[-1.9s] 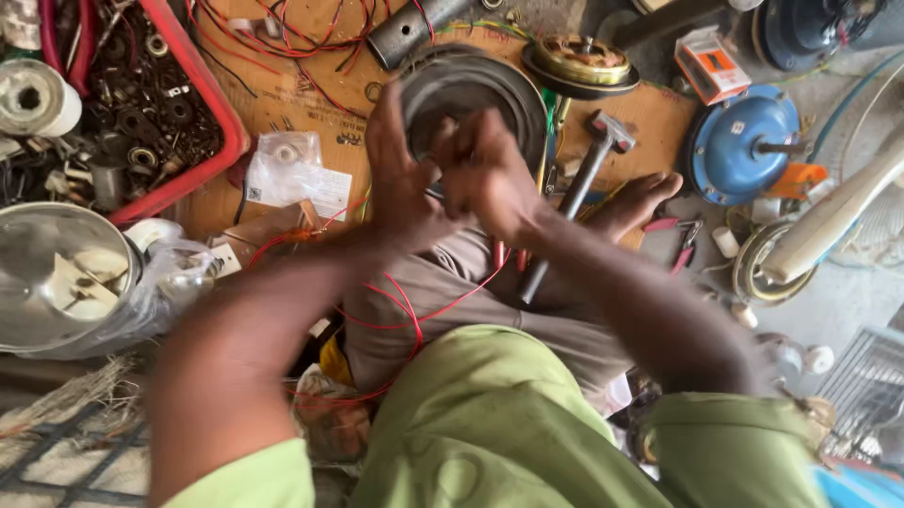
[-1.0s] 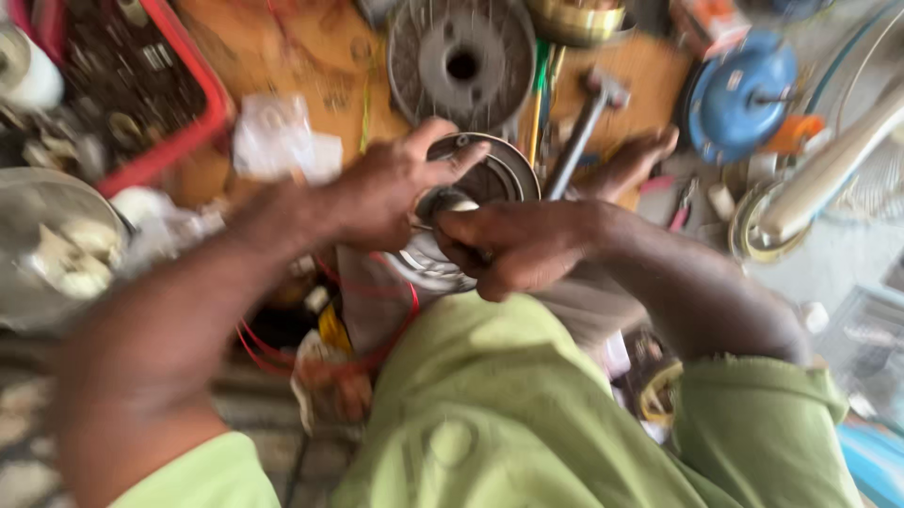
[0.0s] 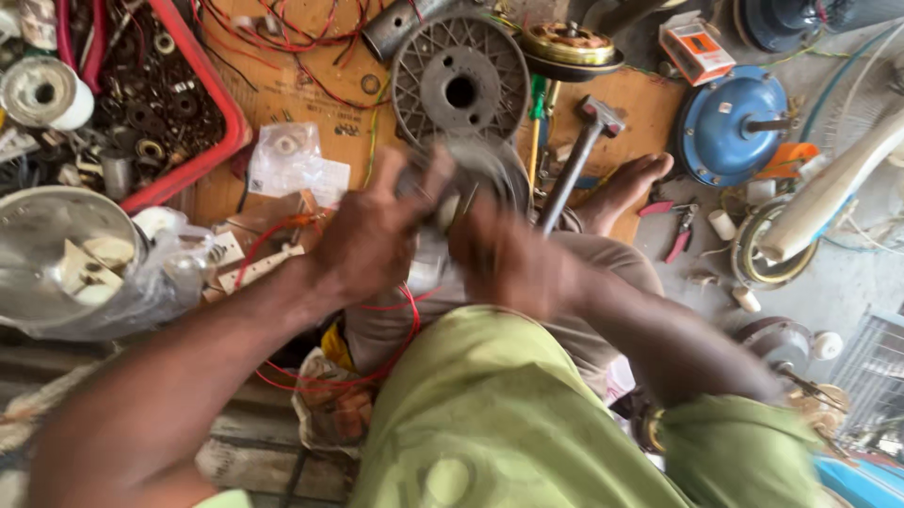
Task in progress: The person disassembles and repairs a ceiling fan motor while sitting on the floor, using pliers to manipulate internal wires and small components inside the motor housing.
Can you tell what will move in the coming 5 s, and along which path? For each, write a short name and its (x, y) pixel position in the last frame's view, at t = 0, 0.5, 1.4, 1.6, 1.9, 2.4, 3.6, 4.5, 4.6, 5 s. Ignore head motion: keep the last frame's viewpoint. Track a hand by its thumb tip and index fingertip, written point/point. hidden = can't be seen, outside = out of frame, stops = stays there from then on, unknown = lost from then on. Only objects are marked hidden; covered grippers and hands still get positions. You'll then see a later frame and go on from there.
round metal motor cover: (463, 198) (460, 161) (457, 163) (472, 102) (466, 112) (458, 234) (477, 156) (447, 143) (454, 148) (391, 272)
threaded T-handle bearing puller: (452, 212) (488, 159) (480, 167) (500, 98) (511, 135) (453, 246) (506, 166) (499, 154) (516, 180) (553, 218)
thin metal rod: hidden hidden hidden hidden hidden hidden hidden (454, 199) (481, 213) (411, 265)
metal sleeve ring: hidden hidden hidden hidden (467, 124) hidden hidden (443, 154) (452, 161) (361, 326)
left hand: (397, 226)/(458, 152) (426, 188)/(415, 70) (434, 187)/(426, 77) (451, 146)/(399, 65) (482, 166)/(402, 103) (389, 222)/(492, 182) (443, 182)/(438, 86) (416, 197)/(399, 87) (425, 204)/(406, 104) (391, 220)/(454, 228)
right hand: (463, 288)/(452, 263) (616, 157)/(484, 114) (555, 163)/(445, 107) (650, 95)/(523, 60) (552, 73)/(518, 98) (487, 335)/(469, 305) (645, 138)/(510, 109) (620, 163)/(499, 132) (609, 147)/(512, 153) (493, 366)/(452, 366)

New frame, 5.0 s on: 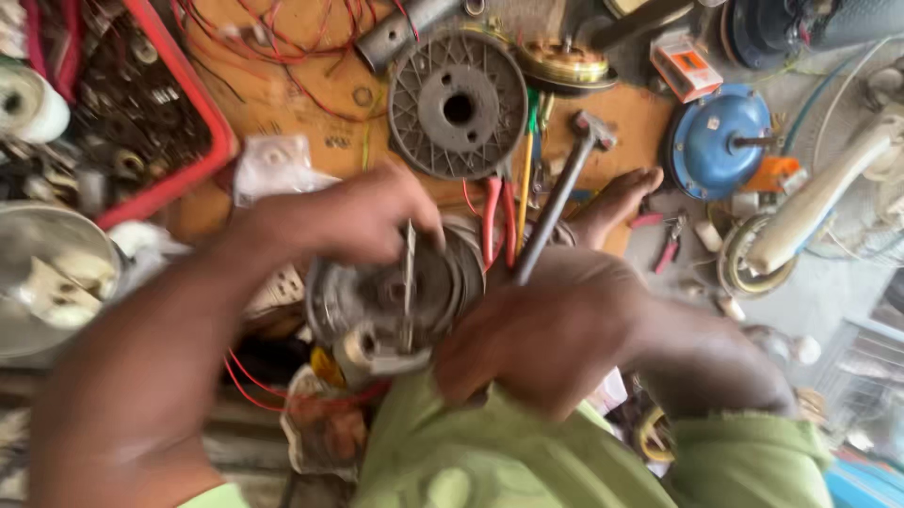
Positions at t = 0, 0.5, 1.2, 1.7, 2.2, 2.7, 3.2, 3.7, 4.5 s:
round metal motor cover: (393, 294) (459, 190) (455, 159) (455, 159) (455, 159) (455, 159) (455, 159) (455, 159) (426, 118)
threaded T-handle bearing puller: (558, 233) (625, 293) (632, 245) (560, 243) (549, 259) (543, 292) (511, 269) (245, 190) hidden
thin metal rod: (408, 282) (477, 264) (574, 238) (601, 235) (571, 255) (542, 274) (513, 293) (478, 264) hidden
metal sleeve ring: (359, 347) (479, 219) (487, 137) stops
left hand: (388, 236)/(452, 244) (410, 163)/(414, 144) (475, 171)/(475, 154) (575, 275)/(574, 238) (561, 287)/(556, 257) (519, 272)/(528, 261) (465, 256)/(466, 240) (201, 210)/(196, 199) (300, 161)/(290, 154)
right hand: (499, 389)/(457, 390) (657, 418)/(682, 382) (668, 331)/(702, 298) (642, 254)/(634, 199) (596, 282)/(579, 268) (608, 306)/(567, 291) (531, 308)/(517, 256) (485, 278)/(471, 258) (498, 160)/(498, 107)

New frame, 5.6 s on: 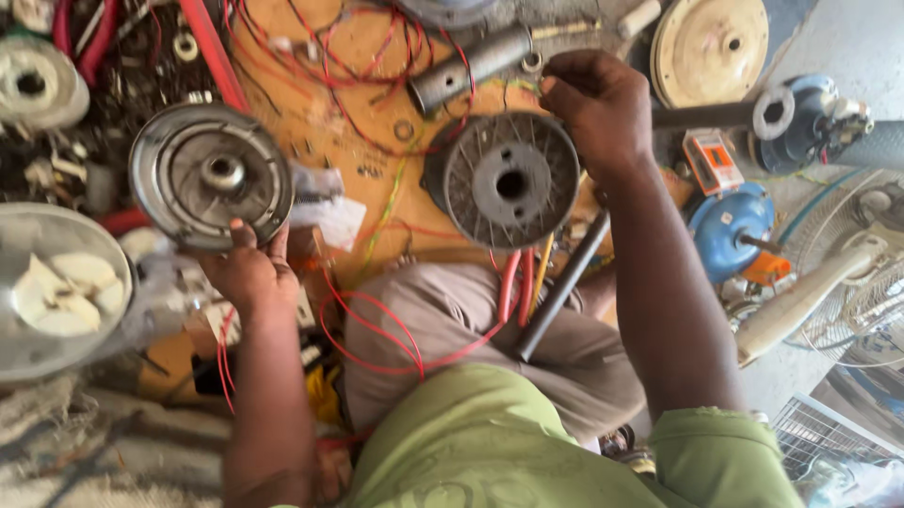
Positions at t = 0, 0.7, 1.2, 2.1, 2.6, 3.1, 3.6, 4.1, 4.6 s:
round metal motor cover: (212, 178) (167, 141) stops
metal sleeve ring: (222, 172) (167, 129) stops
lavender ceiling fan motor: (449, 8) outside (478, 19) (523, 171) (535, 185) (536, 173) (533, 172) (530, 174) (540, 177)
small shackle bolt: hidden hidden hidden (559, 202) (571, 217) (561, 204) (572, 201) stops
left hand: (239, 223)/(188, 222) (234, 225)/(241, 227) (539, 189)/(483, 116) (507, 231)/(506, 213) (557, 215)/(561, 215) (550, 207)/(559, 216) (560, 205)/(562, 224) (562, 201)/(561, 226) (552, 218)/(552, 214)
right hand: (550, 90)/(552, 74) outside outside (532, 197)/(547, 171) (558, 230)/(573, 168) (571, 228)/(571, 201) (587, 211)/(578, 202) (598, 200)/(580, 201) (570, 213)/(558, 187)

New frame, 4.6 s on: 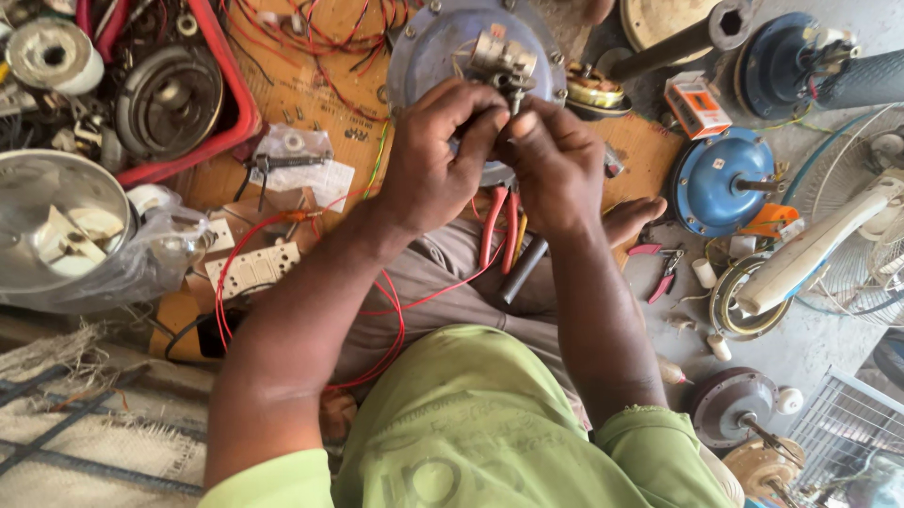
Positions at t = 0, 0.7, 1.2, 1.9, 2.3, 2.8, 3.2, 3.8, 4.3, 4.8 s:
lavender ceiling fan motor: (476, 71) (460, 112) (470, 100) (481, 109) (486, 99) stops
small shackle bolt: (516, 102) (534, 101) (540, 104) (552, 87) (552, 73) (537, 66) (537, 67) (536, 68) (542, 63) (539, 58)
left hand: (493, 113)/(494, 111) (317, 112)/(324, 123) (334, 74)/(337, 78) (507, 72)/(517, 49) (510, 69)/(513, 46) (510, 59)/(513, 49) (508, 50)/(507, 41) (513, 43)/(506, 48) (511, 40)/(504, 46) (513, 37)/(507, 37)
right hand: (519, 119)/(509, 101) (538, 112)/(524, 113) (550, 125)/(548, 113) (558, 86)/(562, 61) (569, 77)/(565, 52) (555, 70)/(553, 69) (558, 72)/(559, 57) (560, 60)/(551, 61) (576, 57)/(571, 45) (569, 44)/(555, 41)

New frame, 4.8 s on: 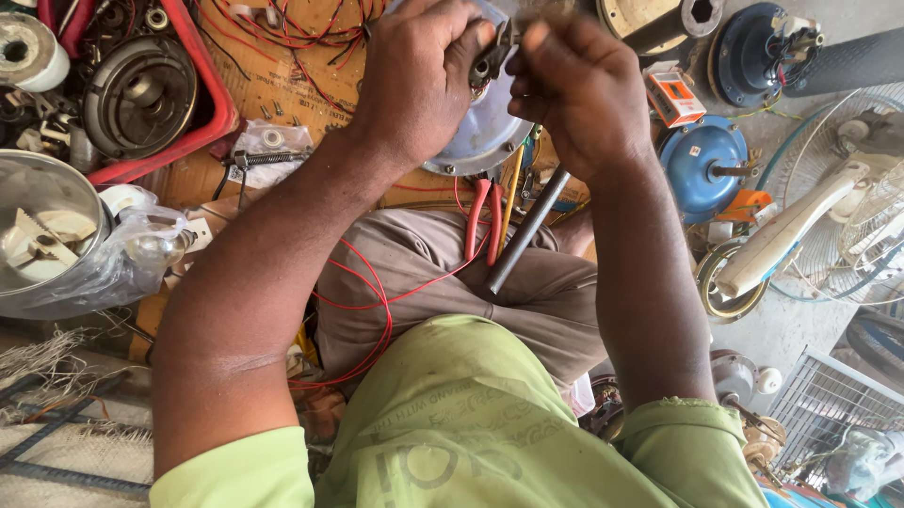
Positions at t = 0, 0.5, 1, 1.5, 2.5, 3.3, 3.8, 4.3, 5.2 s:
lavender ceiling fan motor: (469, 87) (461, 88) (461, 85) (458, 85) (454, 75) (464, 149) (436, 169) (411, 109) (441, 45)
left hand: (490, 25)/(485, 26) (486, 16)/(462, 59) (485, 35)/(471, 38) (487, 26)/(465, 55) (491, 34)/(466, 61) (475, 134)/(477, 142) (511, 198)/(507, 204) (527, 45)/(523, 56) outside/(540, 20)
right hand: (546, 32)/(532, 30) (520, 58)/(516, 43) (532, 45)/(519, 47) (532, 47)/(521, 52) (510, 85)/(515, 103) unknown

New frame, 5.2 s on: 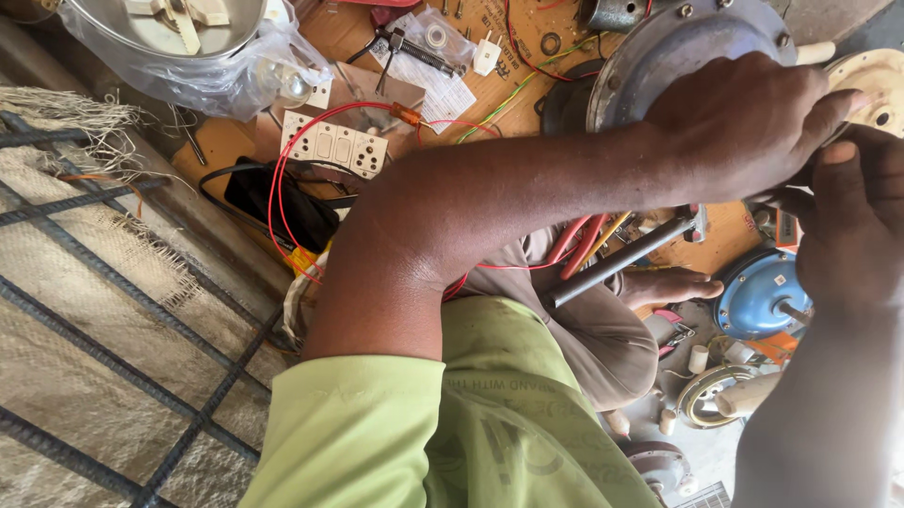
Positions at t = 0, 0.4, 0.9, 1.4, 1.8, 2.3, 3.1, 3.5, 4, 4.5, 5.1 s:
lavender ceiling fan motor: (692, 73) (687, 77) (684, 94) (686, 98) (689, 143) (692, 135) (691, 141) (698, 144) (685, 148) (673, 144) (695, 145)
left hand: (852, 106)/(801, 112) (798, 123)/(782, 123) (769, 138)/(804, 115) (771, 125)/(808, 103) (763, 135)/(792, 123) (756, 131)/(787, 121) (773, 84)/(727, 103) (761, 108)/(728, 110) (752, 89)/(717, 114) (721, 104)/(716, 94) (786, 114)/(753, 119)
right hand: (846, 152)/(814, 145) (828, 163)/(809, 159) (827, 131)/(790, 172) (836, 139)/(788, 154) (821, 144)/(764, 161) (805, 140)/(736, 167) (775, 154)/(774, 138) (798, 168)/(790, 152) (814, 136)/(794, 130) (816, 123)/(805, 120) (791, 156)/(769, 157)

